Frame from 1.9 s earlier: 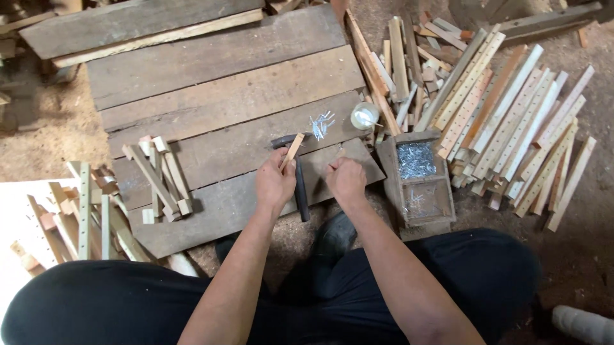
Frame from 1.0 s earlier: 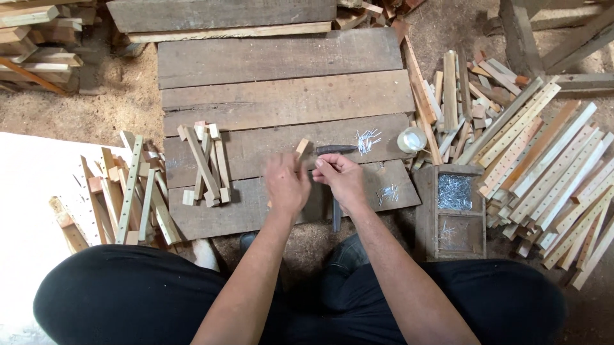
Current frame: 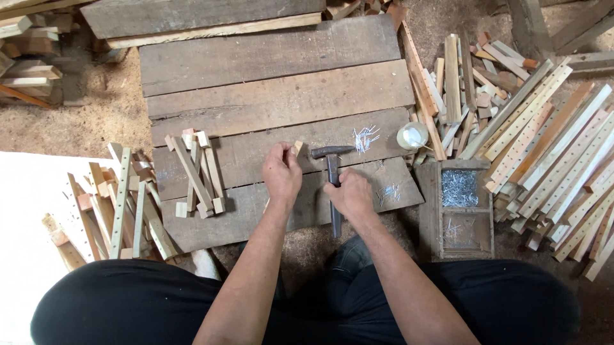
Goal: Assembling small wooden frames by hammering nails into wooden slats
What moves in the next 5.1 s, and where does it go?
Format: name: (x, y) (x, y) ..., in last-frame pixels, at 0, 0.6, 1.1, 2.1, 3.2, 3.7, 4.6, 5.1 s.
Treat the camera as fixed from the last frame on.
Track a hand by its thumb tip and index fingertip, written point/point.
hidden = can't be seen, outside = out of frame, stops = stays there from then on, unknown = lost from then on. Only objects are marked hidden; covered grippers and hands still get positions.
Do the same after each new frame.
hammer with dark handle: (333, 176) (315, 151) (308, 159) (303, 158) (337, 169) (342, 175) stops
short wooden slat with end blocks: (283, 176) (282, 178) (281, 182) (285, 173) (294, 173) (296, 178) stops
small steel nail: hidden hidden hidden hidden hidden hidden (365, 138) (330, 153)
left hand: (292, 149)/(292, 147) (293, 152)/(295, 148) (294, 154)/(294, 150) (292, 156)/(294, 153) (300, 157)/(301, 152) (312, 154)/(311, 147) (330, 156)/(332, 148) (325, 156)/(328, 156)
right hand: (325, 190)/(338, 187) (328, 174)/(322, 150) (320, 180)/(317, 157) (309, 175)/(309, 158) (338, 177)/(337, 167) (371, 150)/(369, 148) (372, 133)/(372, 129) (330, 159)/(329, 142)

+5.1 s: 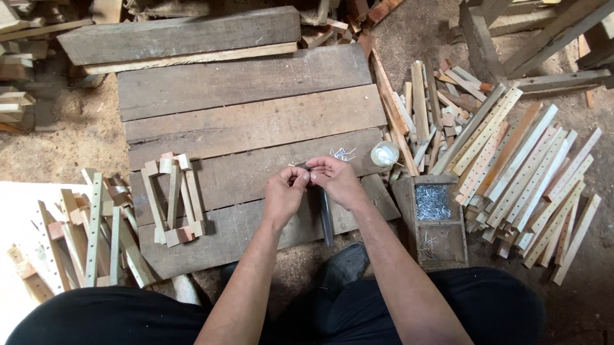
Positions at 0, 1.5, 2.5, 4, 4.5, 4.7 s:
hammer with dark handle: (322, 195) (305, 179) (308, 183) (312, 186) (300, 184) (317, 179)
left hand: (305, 174)/(308, 174) (287, 177)/(287, 177) (290, 184)/(286, 178) (287, 186)/(284, 178) (288, 184)/(284, 185) (291, 185)/(288, 186)
right hand: (309, 177)/(308, 161) (315, 202)/(312, 208) (309, 207)/(312, 214) (312, 207)/(314, 210) (308, 202)/(314, 217) (314, 202)/(316, 217)

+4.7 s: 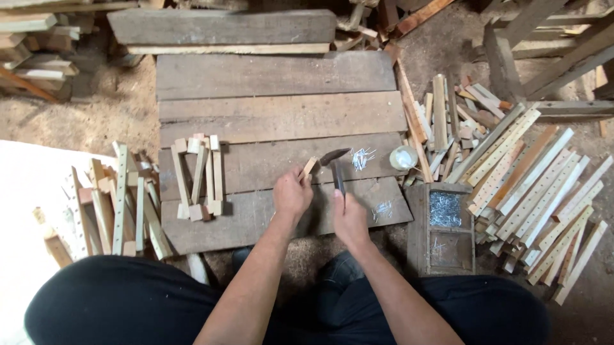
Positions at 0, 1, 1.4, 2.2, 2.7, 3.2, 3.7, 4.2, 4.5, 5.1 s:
hammer with dark handle: (337, 173) (318, 170) (332, 174) (338, 186) (338, 186) (338, 186) (338, 186) (338, 186) (338, 183) (314, 171)
short wooden slat with end blocks: (298, 183) (289, 180) (291, 184) (303, 194) (334, 204) (309, 197) (275, 189) stops
left hand: (311, 177)/(307, 178) (299, 172)/(303, 171) (291, 169)/(297, 169) (330, 198)/(333, 190) (357, 203)/(356, 192) (330, 189)/(326, 182) (297, 177)/(291, 166) (296, 171)/(297, 171) stops
right hand: (333, 195)/(333, 210) (324, 195)/(326, 173) (330, 198)/(335, 176) (339, 193)/(340, 181) (372, 217)/(376, 213) (362, 197)/(362, 191) (307, 171)/(307, 167) (300, 170)/(298, 170) (329, 195)/(341, 190) (323, 196)/(319, 174)

